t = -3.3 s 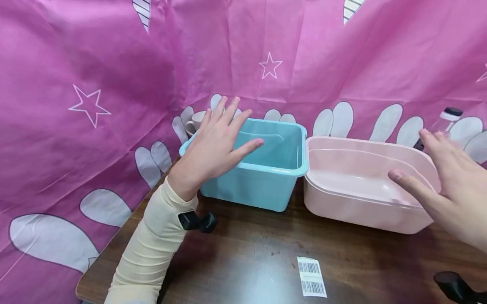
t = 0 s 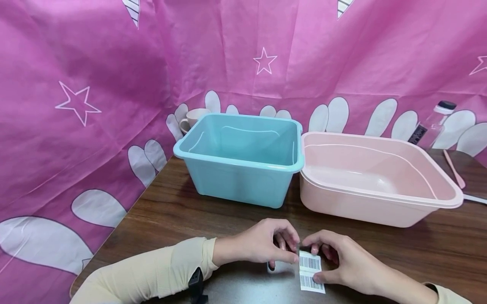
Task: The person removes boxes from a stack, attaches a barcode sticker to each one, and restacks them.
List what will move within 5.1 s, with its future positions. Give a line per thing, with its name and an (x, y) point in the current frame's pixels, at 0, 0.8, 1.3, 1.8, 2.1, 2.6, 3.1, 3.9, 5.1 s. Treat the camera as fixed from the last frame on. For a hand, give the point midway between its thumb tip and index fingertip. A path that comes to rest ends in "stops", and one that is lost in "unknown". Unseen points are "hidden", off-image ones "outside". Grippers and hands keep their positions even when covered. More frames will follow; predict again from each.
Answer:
white barcode sticker: (310, 262) (311, 256) (311, 250) (311, 242) (312, 237) (311, 236) (311, 234) (311, 235) (311, 244)
sticker backing sheet with barcode: (311, 272) (313, 266) (313, 260) (312, 252) (313, 248) (312, 246) (311, 244) (311, 244) (309, 253)
left hand: (304, 256) (307, 261) (311, 257) (312, 247) (311, 243) (311, 242) (311, 243) (311, 241) (313, 246)
right hand: (315, 267) (319, 261) (319, 257) (322, 249) (323, 245) (325, 243) (325, 242) (323, 243) (318, 247)

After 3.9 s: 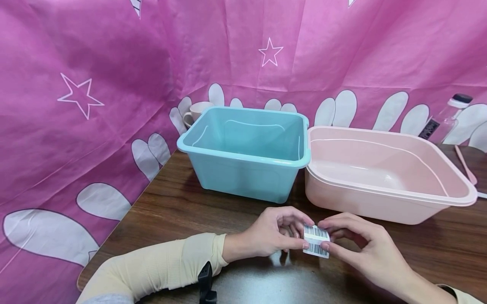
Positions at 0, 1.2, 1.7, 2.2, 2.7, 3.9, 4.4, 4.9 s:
white barcode sticker: (317, 232) (317, 242) (317, 242) (317, 242) (318, 243) (320, 240) (318, 238) (320, 242)
sticker backing sheet with barcode: (317, 241) (314, 250) (317, 252) (317, 253) (318, 253) (317, 250) (315, 248) (315, 252)

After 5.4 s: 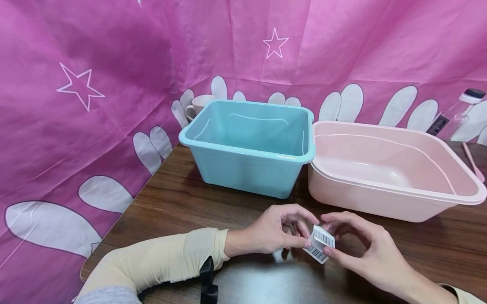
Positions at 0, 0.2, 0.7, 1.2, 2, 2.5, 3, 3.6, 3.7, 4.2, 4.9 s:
white barcode sticker: (323, 237) (323, 234) (325, 231) (328, 227) (326, 227) (318, 229) (299, 204) (287, 193) (284, 192) (267, 188) (248, 179)
sticker backing sheet with barcode: (318, 249) (318, 247) (319, 246) (316, 244) (306, 249) (301, 250) stops
left hand: (320, 237) (320, 237) (319, 237) (317, 235) (315, 236) (317, 220) (299, 200) (285, 191) (282, 190) (265, 185) (245, 178)
right hand: (331, 239) (333, 237) (339, 233) (345, 227) (343, 230) (333, 235) (308, 213) (298, 198) (295, 197) (277, 194) (257, 191)

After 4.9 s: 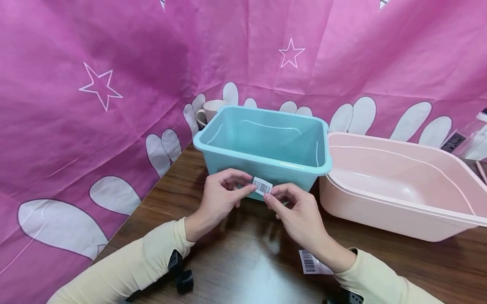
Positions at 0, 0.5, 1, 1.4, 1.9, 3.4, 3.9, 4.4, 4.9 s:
white barcode sticker: (262, 187) (254, 183) (252, 182) stops
left hand: (259, 185) (250, 182) (248, 182) (248, 180) (248, 178) (248, 181) (248, 178) (245, 176) (244, 178)
right hand: (271, 199) (265, 198) (258, 201) (254, 203) (255, 201) (257, 200) (255, 200) (258, 195) (261, 192)

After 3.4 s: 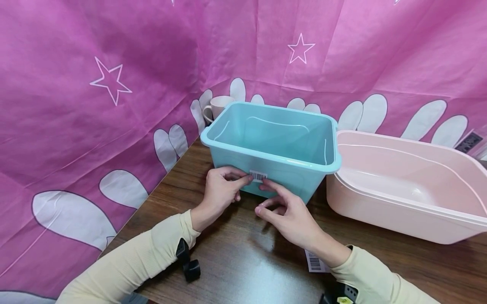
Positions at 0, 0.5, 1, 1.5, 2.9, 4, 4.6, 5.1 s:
left hand: (255, 178) (255, 175) (252, 173) (251, 175) (246, 174) (246, 174) (256, 184) (316, 228)
right hand: (263, 198) (262, 197) (265, 192) (268, 189) (274, 186) (270, 190) (284, 198) (334, 208)

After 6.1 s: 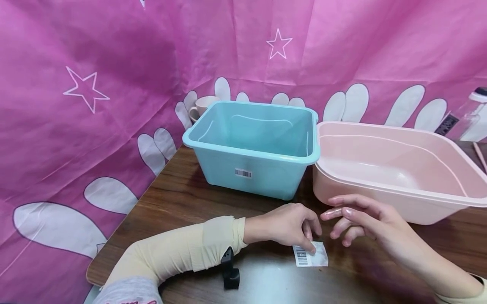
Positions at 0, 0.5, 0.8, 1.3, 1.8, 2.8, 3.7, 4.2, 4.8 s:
sticker backing sheet with barcode: (310, 255) (316, 238) (322, 221) (328, 222) (329, 229) (330, 218) (326, 209) stops
left hand: (323, 247) (327, 237) (329, 218) (334, 217) (335, 217) (334, 207) (330, 200) (331, 202) (330, 208)
right hand: (344, 208) (341, 208) (340, 212) (345, 212) (344, 215) (342, 222) (343, 219) (344, 222) (346, 224)

